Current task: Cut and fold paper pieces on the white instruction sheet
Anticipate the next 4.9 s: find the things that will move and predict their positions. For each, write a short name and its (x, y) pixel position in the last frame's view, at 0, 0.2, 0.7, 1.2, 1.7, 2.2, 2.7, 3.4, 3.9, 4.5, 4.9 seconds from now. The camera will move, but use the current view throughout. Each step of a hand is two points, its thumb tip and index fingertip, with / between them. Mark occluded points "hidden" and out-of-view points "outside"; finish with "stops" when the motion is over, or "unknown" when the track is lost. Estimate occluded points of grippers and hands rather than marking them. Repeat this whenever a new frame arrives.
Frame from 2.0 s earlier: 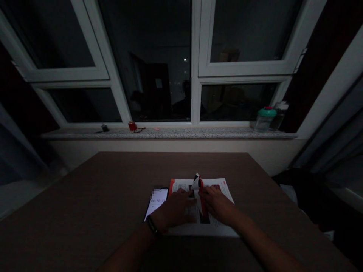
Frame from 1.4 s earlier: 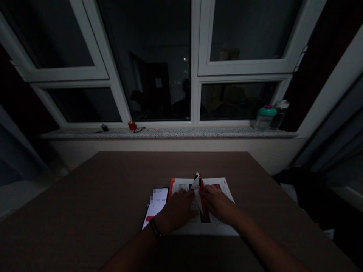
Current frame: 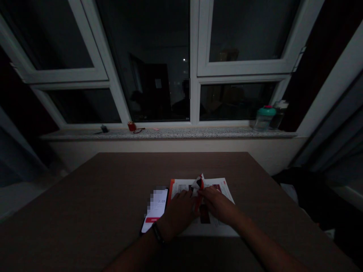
folded orange and white printed paper: (200, 192) (199, 191) (198, 189) (198, 191) (199, 190) (194, 194) (195, 195) stops
left hand: (200, 214)/(200, 200) (197, 211)/(199, 202) (194, 204)/(199, 194) (186, 204)/(202, 192) (191, 202)/(195, 193) (189, 196)/(190, 194) (195, 201)/(195, 193) (195, 204)/(195, 196) (195, 210)/(197, 196) (197, 211)/(197, 199) (198, 211)/(198, 200)
right hand: (206, 200)/(197, 194) (208, 197)/(198, 189) (210, 193)/(201, 182) (209, 190)/(202, 177) (210, 189)/(206, 180) (204, 198)/(201, 197) (200, 203)/(195, 197) (200, 202)/(195, 194) (201, 204)/(195, 194) (201, 206)/(193, 197) (201, 205)/(194, 199)

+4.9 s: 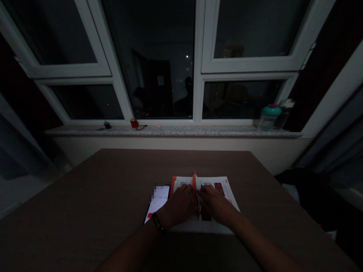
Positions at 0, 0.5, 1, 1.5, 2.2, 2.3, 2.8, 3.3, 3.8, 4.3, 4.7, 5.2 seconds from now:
left hand: (199, 208)/(199, 197) (198, 208)/(198, 198) (196, 199)/(197, 197) (200, 209)/(198, 195) (204, 218)/(200, 196) (204, 217)/(200, 197) (192, 200)/(196, 199) (193, 193)/(194, 198) (194, 195)/(196, 200) (195, 194)/(196, 200) (195, 200)/(196, 200) (203, 212)/(198, 197)
right hand: (202, 202)/(195, 196) (203, 203)/(194, 195) (202, 200)/(196, 193) (203, 209)/(196, 193) (203, 212)/(195, 194) (204, 208)/(196, 193) (208, 202)/(197, 196) (204, 194)/(198, 196) (205, 199)/(198, 198) (202, 196)/(198, 198) (204, 200)/(198, 197) (203, 213)/(197, 194)

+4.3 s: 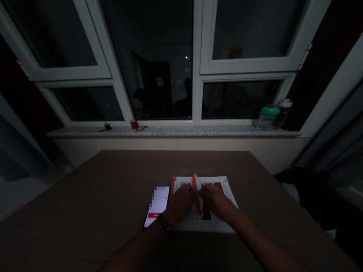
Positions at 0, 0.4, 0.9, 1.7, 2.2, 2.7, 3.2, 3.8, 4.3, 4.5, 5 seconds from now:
left hand: (195, 194)/(196, 199) (195, 200)/(197, 200) (203, 212)/(198, 196) (193, 202)/(197, 199) (193, 202)/(197, 200) (193, 202)/(197, 199) (198, 206)/(199, 198) (197, 208)/(199, 198) (197, 222)/(200, 197) (199, 220)/(200, 196) (192, 194)/(195, 198)
right hand: (202, 196)/(198, 198) (204, 199)/(198, 197) (204, 212)/(197, 194) (205, 202)/(196, 194) (204, 200)/(195, 194) (204, 209)/(195, 193) (204, 214)/(196, 193) (203, 216)/(196, 193) (207, 202)/(196, 193) (208, 201)/(198, 196) (204, 195)/(197, 198)

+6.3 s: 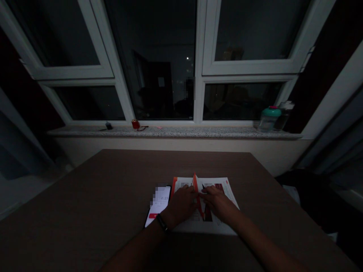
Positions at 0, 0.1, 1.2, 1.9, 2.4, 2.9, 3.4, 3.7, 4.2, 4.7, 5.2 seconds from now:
left hand: (197, 203)/(199, 199) (198, 204)/(199, 199) (197, 201)/(198, 201) (198, 209)/(201, 196) (190, 202)/(195, 191) (190, 195)/(191, 197) (189, 192)/(190, 196) (186, 192)/(190, 196) (190, 201)/(196, 201) (191, 203)/(199, 202) (192, 203)/(195, 202)
right hand: (205, 201)/(196, 196) (205, 201)/(196, 196) (206, 204)/(196, 195) (207, 207)/(198, 194) (211, 208)/(200, 196) (208, 199)/(203, 198) (210, 196)/(209, 199) (210, 196)/(208, 199) (213, 201)/(206, 203) (211, 201)/(207, 204) (208, 203)/(201, 200)

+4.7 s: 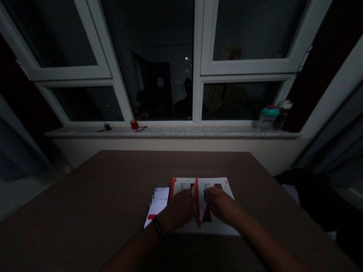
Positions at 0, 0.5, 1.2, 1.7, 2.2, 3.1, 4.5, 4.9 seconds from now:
folded orange and white printed paper: (198, 202) (197, 200) (202, 198) (200, 196) (199, 194) (199, 196) stops
left hand: (190, 204)/(198, 203) (191, 204)/(194, 203) (193, 206)/(198, 200) (195, 206)/(199, 199) (196, 216)/(196, 193) (195, 204)/(199, 198) (196, 197)/(194, 201) (193, 196)/(194, 199)
right hand: (210, 202)/(206, 205) (207, 203)/(200, 201) (212, 198)/(207, 191) (209, 200)/(204, 196) (205, 211)/(202, 189) (205, 204)/(199, 197) (202, 198)/(203, 202) (202, 198)/(204, 200)

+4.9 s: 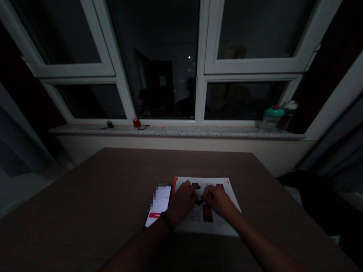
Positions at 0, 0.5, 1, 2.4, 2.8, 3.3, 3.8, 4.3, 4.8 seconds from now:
left hand: (195, 195)/(195, 198) (195, 197)/(195, 198) (193, 196)/(195, 196) (199, 204)/(202, 201) (197, 204)/(199, 201) (194, 201)/(198, 198) (195, 198)/(200, 199) stops
right hand: (204, 197)/(206, 200) (204, 197)/(206, 199) (206, 198)/(206, 198) (207, 203)/(202, 193) (207, 197)/(200, 195) (208, 197)/(198, 191) (205, 202)/(202, 200) stops

